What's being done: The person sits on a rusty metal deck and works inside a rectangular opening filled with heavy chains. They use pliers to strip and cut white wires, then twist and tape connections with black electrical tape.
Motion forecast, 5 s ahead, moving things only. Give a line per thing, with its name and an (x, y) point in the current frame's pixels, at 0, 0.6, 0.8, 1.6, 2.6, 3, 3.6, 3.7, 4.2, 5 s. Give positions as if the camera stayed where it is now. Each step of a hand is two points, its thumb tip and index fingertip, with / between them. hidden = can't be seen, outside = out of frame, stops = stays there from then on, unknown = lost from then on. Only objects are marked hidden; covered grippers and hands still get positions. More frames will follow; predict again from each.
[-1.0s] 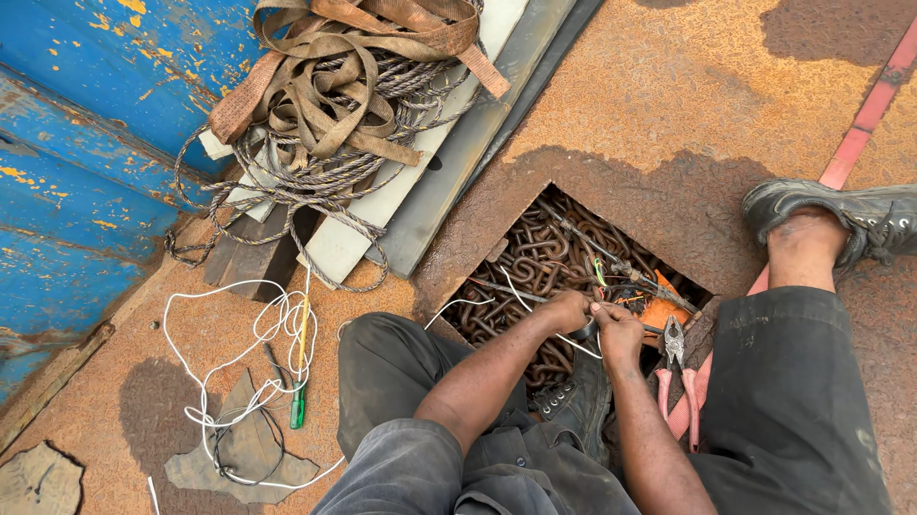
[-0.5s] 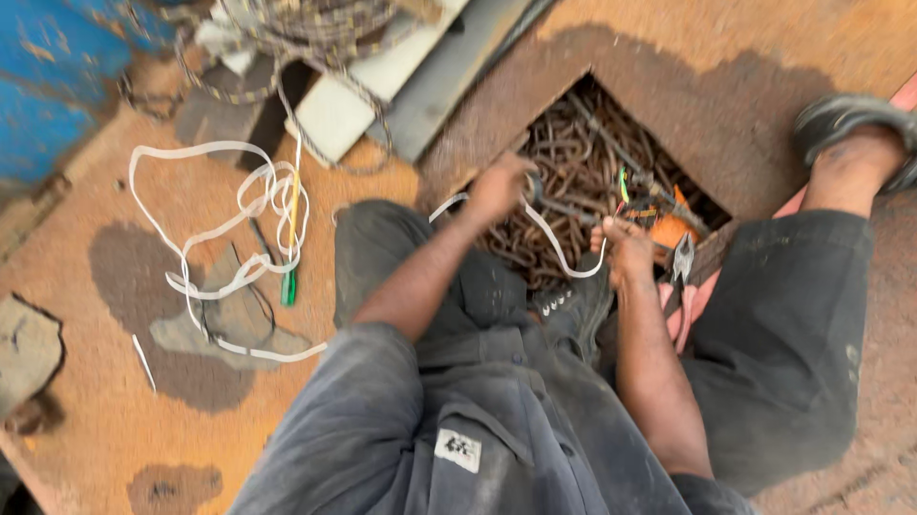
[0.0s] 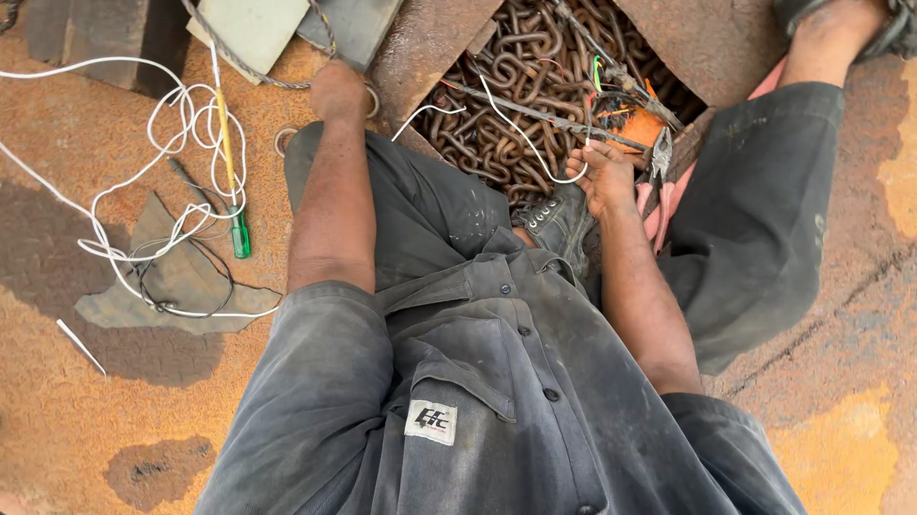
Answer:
pink-handled pliers: (656, 183) (656, 183) (656, 183) (656, 183) (635, 186) (642, 153) (565, 162) (566, 158) (553, 175) (546, 167)
long tangled white wire: (179, 186) (179, 186) (179, 186) (155, 161) (173, 128) (134, 160) (188, 160) (183, 166) (169, 163) (165, 160)
left hand: (353, 68)/(339, 66) (549, 280)/(563, 257) (586, 466)/(666, 439) (453, 113)/(449, 101) outside outside (514, 112)/(519, 106) (520, 114)/(524, 115) (494, 120)/(494, 142) (488, 116)/(484, 117)
right hand: (582, 135)/(584, 130) (582, 147)/(582, 143) (580, 147)/(579, 143) (611, 140)/(623, 135) (606, 197)/(634, 188) (592, 179)/(597, 173) (539, 239)/(540, 181) (545, 236)/(544, 179) (555, 242)/(544, 194) (562, 221)/(560, 185)

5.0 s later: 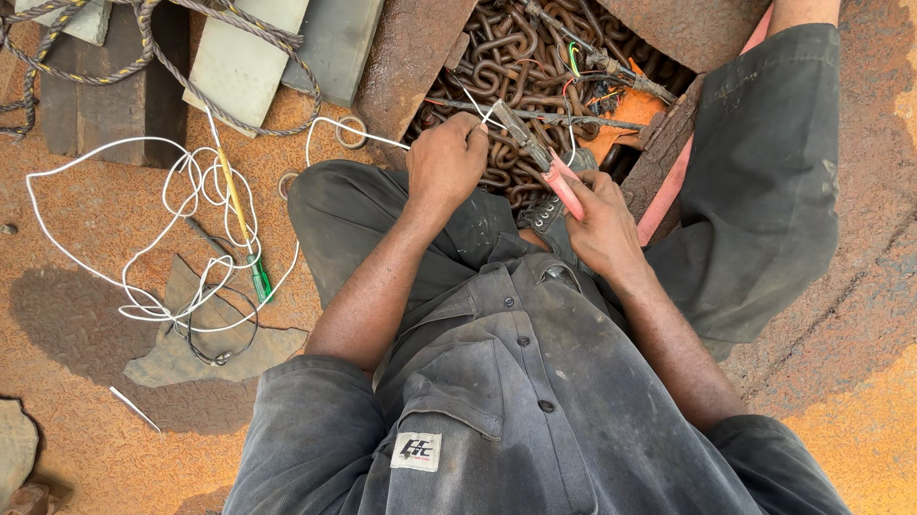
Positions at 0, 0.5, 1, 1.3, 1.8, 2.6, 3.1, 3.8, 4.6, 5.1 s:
pink-handled pliers: (546, 163) (536, 176) (539, 168) (541, 173) (534, 181) (557, 162) (672, 169) stops
long tangled white wire: (201, 222) (202, 222) (220, 213) (230, 213) (227, 213) (228, 201) (208, 215) (213, 212) (236, 179) (245, 169)
short white wire: (504, 130) (504, 130) (504, 130) (504, 130) (504, 130) (504, 130) (504, 130) (498, 116) (492, 100) (488, 126)
left hand: (483, 126)/(479, 128) (479, 129)/(480, 124) (506, 148)/(509, 150) (510, 152)/(509, 157) (502, 160)/(504, 163) (497, 147)/(500, 163) (459, 110)/(462, 108) (447, 97)/(456, 98) (455, 73)/(453, 75) (460, 65)/(462, 75)
right hand: (572, 211)/(563, 177) (564, 222)/(552, 206) (567, 213)/(551, 176) (559, 212)/(556, 188) (559, 215)/(559, 198) (559, 212)/(547, 207) (628, 189)/(666, 173) (463, 79)/(459, 67) (478, 56)/(477, 50) (476, 61)/(476, 63)

